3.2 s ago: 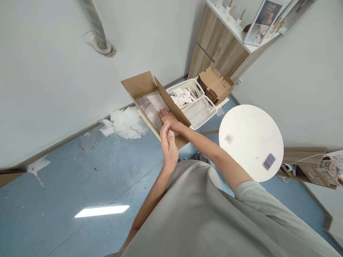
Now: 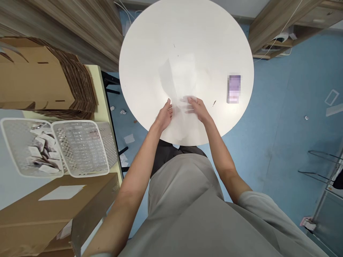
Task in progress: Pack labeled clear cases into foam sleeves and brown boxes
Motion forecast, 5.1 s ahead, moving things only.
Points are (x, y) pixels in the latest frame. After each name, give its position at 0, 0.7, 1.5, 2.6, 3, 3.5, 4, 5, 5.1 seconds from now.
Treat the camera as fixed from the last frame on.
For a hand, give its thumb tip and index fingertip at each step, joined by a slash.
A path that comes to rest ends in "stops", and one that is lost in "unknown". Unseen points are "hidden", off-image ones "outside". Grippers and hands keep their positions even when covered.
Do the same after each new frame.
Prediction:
small labeled clear plastic case: (163, 121) (163, 121) (168, 114) (174, 113) (178, 113) hidden hidden hidden hidden
white foam sleeve: (180, 89) (181, 96) (183, 103) (181, 96) (173, 98) (172, 100) (174, 99) (172, 97) (172, 97)
right hand: (186, 94)/(183, 100) (192, 92)/(194, 100) (196, 113)/(199, 112) (176, 115)/(175, 119) (173, 118)/(173, 119) (179, 110)/(182, 111) (179, 111)/(182, 113) (184, 116)/(177, 109) (183, 115)/(178, 109)

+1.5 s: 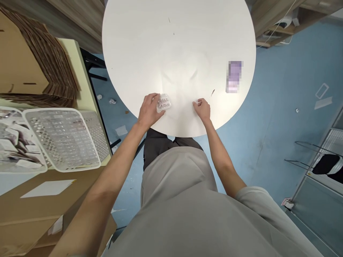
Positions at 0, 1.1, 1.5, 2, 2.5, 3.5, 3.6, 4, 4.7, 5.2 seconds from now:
small labeled clear plastic case: (163, 104) (170, 101) (174, 102) hidden hidden hidden hidden hidden hidden hidden
white foam sleeve: (180, 91) (178, 83) (169, 86) (167, 87) (170, 86) (168, 85) (167, 84) (168, 78) (167, 73) (170, 82)
left hand: (164, 112)/(163, 95) (174, 98)/(170, 96) (168, 103)/(166, 103) (165, 105)/(165, 103) (171, 106)/(177, 99) (167, 114)/(174, 100) (167, 112)/(173, 99) (169, 98)/(170, 98) (174, 90)/(174, 83) (173, 106)/(174, 93)
right hand: (194, 102)/(196, 102) (172, 105)/(171, 108) (169, 108)/(169, 109) (175, 99)/(178, 101) (175, 100)/(178, 102) (180, 106)/(173, 98) (180, 105)/(174, 98) (176, 96)/(177, 97) (174, 89)/(171, 87) (173, 105)/(172, 94)

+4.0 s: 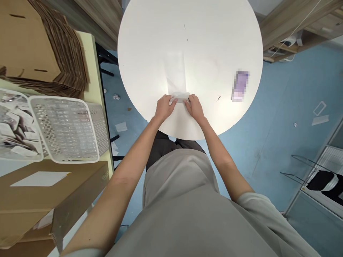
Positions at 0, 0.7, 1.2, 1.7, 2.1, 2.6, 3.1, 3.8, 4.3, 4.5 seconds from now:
white foam sleeve: (177, 80) (177, 76) (178, 85) (177, 90) (179, 89) (178, 95) (178, 97) (174, 94) (147, 69) (145, 68)
left hand: (176, 99)/(176, 99) (181, 92)/(182, 85) (178, 107)/(181, 95) (174, 100)/(174, 100) (174, 93)/(174, 84) (175, 109)/(181, 97) (173, 98)/(173, 99) (172, 100)/(171, 97) (142, 72)/(141, 70) (140, 72)/(140, 70)
right hand: (183, 99)/(183, 100) (181, 91)/(179, 89) (179, 107)/(179, 96) (182, 97)/(183, 97) (181, 88)/(183, 85) (179, 109)/(178, 95) (178, 95)/(181, 91) (180, 95)/(180, 93) (154, 73)/(155, 72) (151, 73)/(153, 72)

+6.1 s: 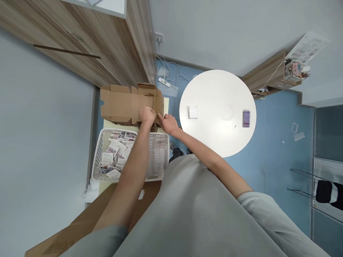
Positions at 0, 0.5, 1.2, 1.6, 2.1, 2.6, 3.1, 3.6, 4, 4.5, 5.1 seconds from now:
small brown folding cardboard box: (147, 104) (148, 103) (195, 80) (218, 113) (213, 120) (213, 121) stops
left hand: (153, 111)/(153, 113) (155, 114)/(155, 115) (186, 111)/(189, 105) (209, 127)/(211, 125) (203, 137)/(206, 136) (201, 136)/(206, 135) (203, 127)/(203, 119) (207, 129)/(205, 120) (205, 128)/(203, 127) (202, 129)/(202, 128) (206, 127)/(202, 126)
right hand: (163, 122)/(159, 114) (161, 124)/(159, 116) (176, 125)/(176, 115) (224, 140)/(227, 135) unknown

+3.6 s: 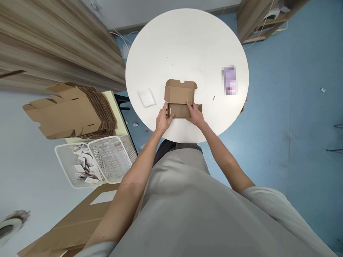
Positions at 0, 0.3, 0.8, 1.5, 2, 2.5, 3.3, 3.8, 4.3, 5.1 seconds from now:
white foam sleeve: (147, 98) (147, 98) (147, 98) (147, 98) (147, 98) (147, 98) (151, 95) (168, 125) (183, 115) (183, 115)
left hand: (173, 115)/(167, 103) (172, 113)/(170, 113) (169, 115)/(170, 114) (174, 111)/(170, 111) (176, 112)/(172, 111) (176, 114)/(173, 113) (154, 99)/(145, 93) (165, 127)/(164, 119) (180, 116)/(178, 112) (176, 111)/(175, 111)
right hand: (189, 119)/(187, 100) (187, 120)/(185, 101) (184, 121)/(184, 102) (197, 115)/(196, 115) (192, 114)/(192, 115) (195, 114)/(193, 115) (206, 133)/(205, 137) (173, 128)/(176, 113) (183, 111)/(189, 115) (187, 108)/(190, 111)

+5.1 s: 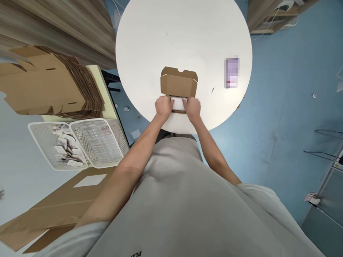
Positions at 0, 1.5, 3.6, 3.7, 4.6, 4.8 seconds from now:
small brown folding cardboard box: (179, 91) (177, 112) (178, 108) (177, 107) (178, 114) (178, 116)
left hand: (172, 99)/(171, 99) (165, 121)/(166, 110) (171, 117)/(166, 106) unknown
right hand: (184, 98)/(186, 101) (186, 122)/(190, 113) (186, 119)/(190, 111) (186, 118)/(189, 111) (191, 117)/(190, 116) (191, 119)/(190, 117)

